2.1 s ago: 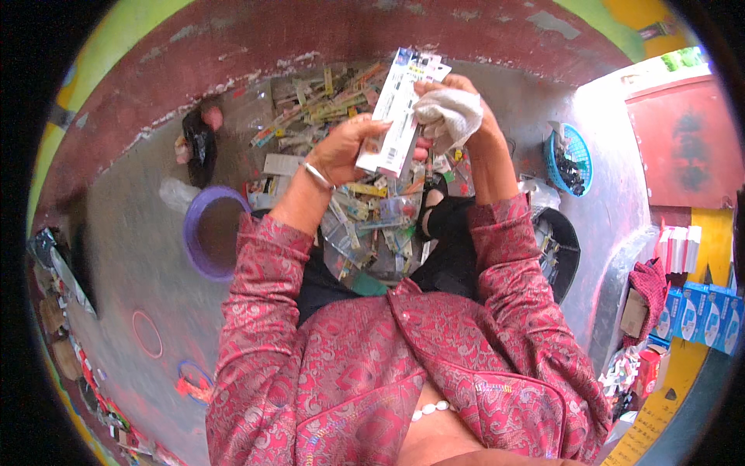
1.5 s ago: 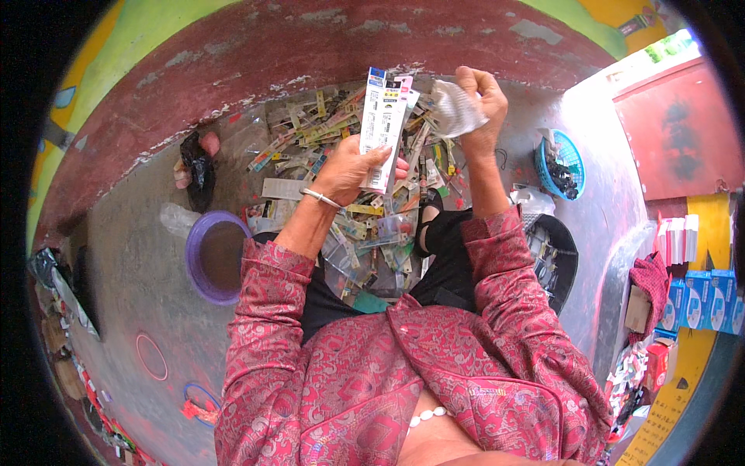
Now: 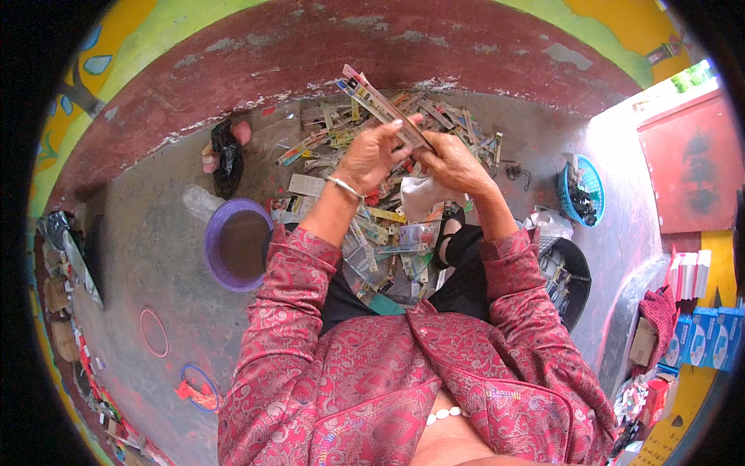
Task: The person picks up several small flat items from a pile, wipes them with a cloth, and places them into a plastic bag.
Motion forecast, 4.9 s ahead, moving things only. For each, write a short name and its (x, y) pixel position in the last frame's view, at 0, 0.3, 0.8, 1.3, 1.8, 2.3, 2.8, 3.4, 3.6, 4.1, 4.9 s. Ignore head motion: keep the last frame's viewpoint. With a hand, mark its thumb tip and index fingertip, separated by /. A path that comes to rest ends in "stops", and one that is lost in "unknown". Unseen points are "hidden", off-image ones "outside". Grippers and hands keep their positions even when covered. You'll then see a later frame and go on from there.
bunch of flat pen refill packets: (384, 111) (381, 128) (380, 131) (384, 126) (385, 121) (386, 122) (377, 125) (376, 126) (380, 127) (375, 115) (383, 121)
white wiping cloth: (425, 196) (431, 192) (433, 181) (432, 175) (432, 169) (432, 171) (435, 138) (454, 135) (458, 120) (461, 153) (445, 176)
left hand: (396, 119)/(412, 112) (370, 103)/(386, 105) (366, 102)/(372, 113) (384, 112)/(386, 103) (381, 109)/(390, 97) (384, 108)/(393, 98) (374, 108)/(381, 103) (356, 104)/(368, 104) (370, 106)/(382, 105) (357, 95)/(364, 88) (372, 120)/(395, 85)
right hand: (417, 152)/(420, 152) (421, 150)/(427, 141) (425, 138)/(425, 130) (436, 127)/(434, 127) (440, 132)/(439, 122) (441, 129)/(442, 127) (457, 108)/(461, 109) (481, 110)/(485, 107) (483, 96)/(485, 98) (468, 111)/(456, 121) (427, 138)/(417, 134)

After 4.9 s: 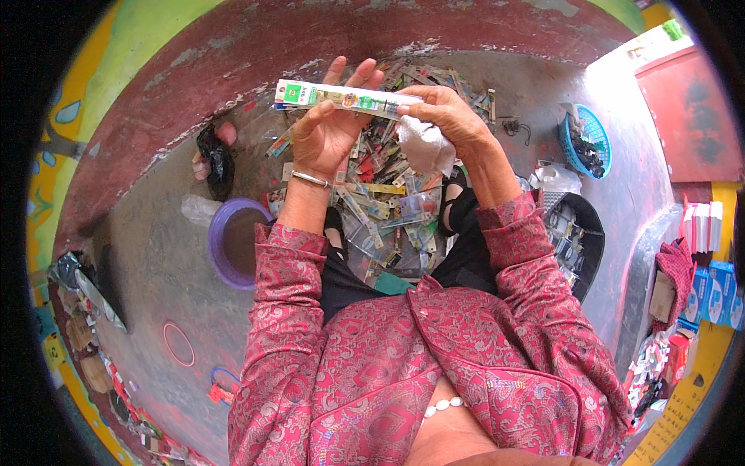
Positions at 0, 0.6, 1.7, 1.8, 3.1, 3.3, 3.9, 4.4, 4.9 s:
bunch of flat pen refill packets: (347, 100) (341, 103) (345, 90) (343, 91) (335, 97) (324, 103) (339, 94) (360, 108) (388, 121)
white wiping cloth: (426, 146) (384, 92) (387, 139) (385, 139) (368, 107) (382, 107) (396, 162) (424, 88) (471, 77)
left hand: (331, 103)/(353, 60) (344, 89)/(348, 85) (324, 78)/(344, 65) (327, 78)/(345, 65) (351, 83)/(362, 80) (319, 85)/(333, 81) (341, 82)/(353, 64) (372, 98)/(384, 97) (395, 118)/(410, 118)
right hand: (398, 109)/(389, 106) (389, 80)/(397, 70) (386, 103)/(388, 88) (385, 103)/(388, 88) (383, 82)/(396, 79) (409, 97)/(413, 91) (380, 123)/(376, 131) (431, 60)/(435, 64) (470, 47)/(466, 53)

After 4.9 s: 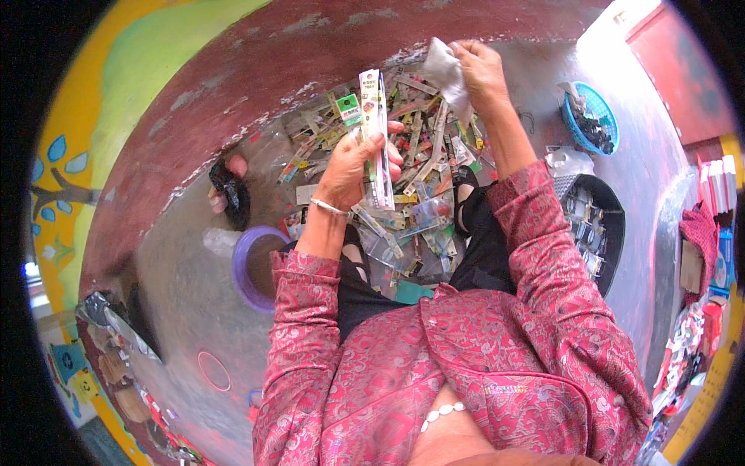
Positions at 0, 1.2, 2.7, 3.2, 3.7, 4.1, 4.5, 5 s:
bunch of flat pen refill packets: (371, 137) (380, 149) (339, 105) (365, 135) (310, 98) (310, 92) (335, 79) (344, 121)
white wiping cloth: (447, 76) (425, 109) (348, 128) (394, 102) (342, 108) (340, 108) (330, 123) (405, 80)
left hand: (377, 134)/(394, 130) (389, 150)/(402, 133) (361, 132)/(357, 108) (376, 131)/(381, 121) (346, 119)/(349, 99) (350, 114)/(352, 97) (361, 118)/(357, 97) (354, 116)/(350, 92)
right hand: (438, 46)/(437, 53) (411, 75)/(411, 68) (372, 126)/(359, 90) (392, 75)/(393, 70) (357, 150)/(348, 87) (354, 142)/(342, 98) (365, 129)/(338, 107) (410, 57)/(404, 55)

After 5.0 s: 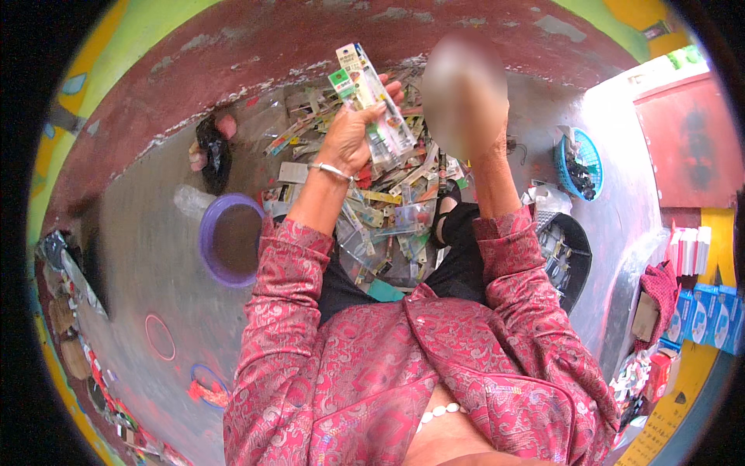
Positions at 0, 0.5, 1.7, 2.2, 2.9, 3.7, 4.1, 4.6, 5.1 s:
bunch of flat pen refill packets: (371, 107) (329, 102) (374, 101) (370, 109) (378, 106) (378, 113) (378, 125) (339, 112) (371, 109)
white wiping cloth: (448, 87) (427, 113) (434, 100) (423, 118) (419, 109) (426, 100) (429, 77) (457, 113) (416, 114)
left hand: (385, 105)/(386, 80) (330, 83)/(336, 72) (382, 97)/(389, 77) (380, 94)/(389, 84) (386, 97)/(397, 85) (381, 109)/(390, 102) (384, 109)/(389, 103) (338, 90)/(349, 84) (379, 98)/(389, 90)
right hand: (462, 68)/(455, 64) (442, 113)/(431, 100) (409, 116)/(416, 97) (408, 117)/(410, 107) (406, 115)/(396, 110) (416, 120)/(408, 101) (421, 96)/(424, 81) (451, 113)/(446, 100) (401, 129)/(398, 114)

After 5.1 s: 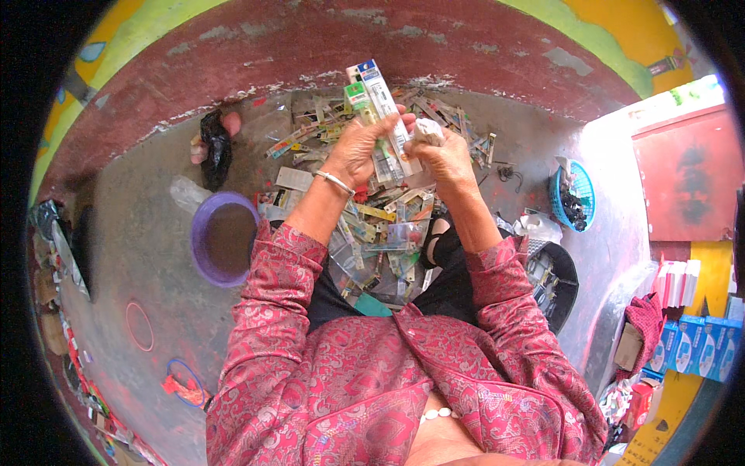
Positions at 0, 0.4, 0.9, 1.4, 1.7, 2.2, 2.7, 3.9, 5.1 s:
bunch of flat pen refill packets: (383, 123) (386, 134) (412, 159) (417, 170) (414, 164) (414, 160) (401, 161) (375, 130) (380, 128)
white wiping cloth: (426, 134) (469, 129) (469, 111) (437, 114) (453, 113) (455, 108) (434, 114) (424, 150) (431, 132)
left hand: (392, 114)/(402, 108) (408, 135)/(415, 120) (421, 169)/(436, 153) (424, 157)/(443, 171) (431, 161)/(438, 159) (424, 151)/(439, 153) (417, 157)/(428, 151) (381, 114)/(396, 106) (398, 124)/(396, 117)
right hand: (410, 146)/(408, 132) (461, 115)/(463, 106) (469, 101)/(471, 93) (426, 120)/(424, 112) (429, 117)/(439, 113) (443, 104)/(446, 104) (435, 132)/(437, 112) (429, 130)/(425, 132) (412, 141)/(417, 135)

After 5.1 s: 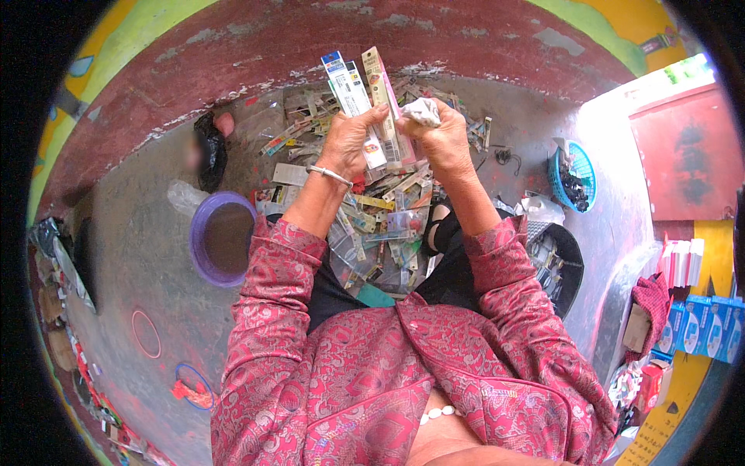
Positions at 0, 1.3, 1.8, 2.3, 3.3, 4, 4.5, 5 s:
bunch of flat pen refill packets: (368, 113) (376, 120) (382, 130) (377, 134) (347, 109) (341, 150) (362, 115) (341, 121)
white wiping cloth: (420, 113) (417, 121) (423, 114) (425, 98) (412, 110) (400, 78) (525, 129) (446, 153)
left hand: (386, 107)/(384, 101) (369, 95)/(396, 86) (394, 122)/(403, 108) (387, 125)/(396, 111) (339, 81)/(348, 78) (354, 107)/(362, 107) (374, 98)/(389, 105) (344, 98)/(352, 107)
right hand: (401, 123)/(406, 117) (401, 130)/(400, 123) (411, 121)/(413, 105) (421, 89)/(425, 85) (415, 107)/(416, 98) (403, 78)/(405, 76) (573, 100)/(563, 90) (442, 135)/(437, 139)

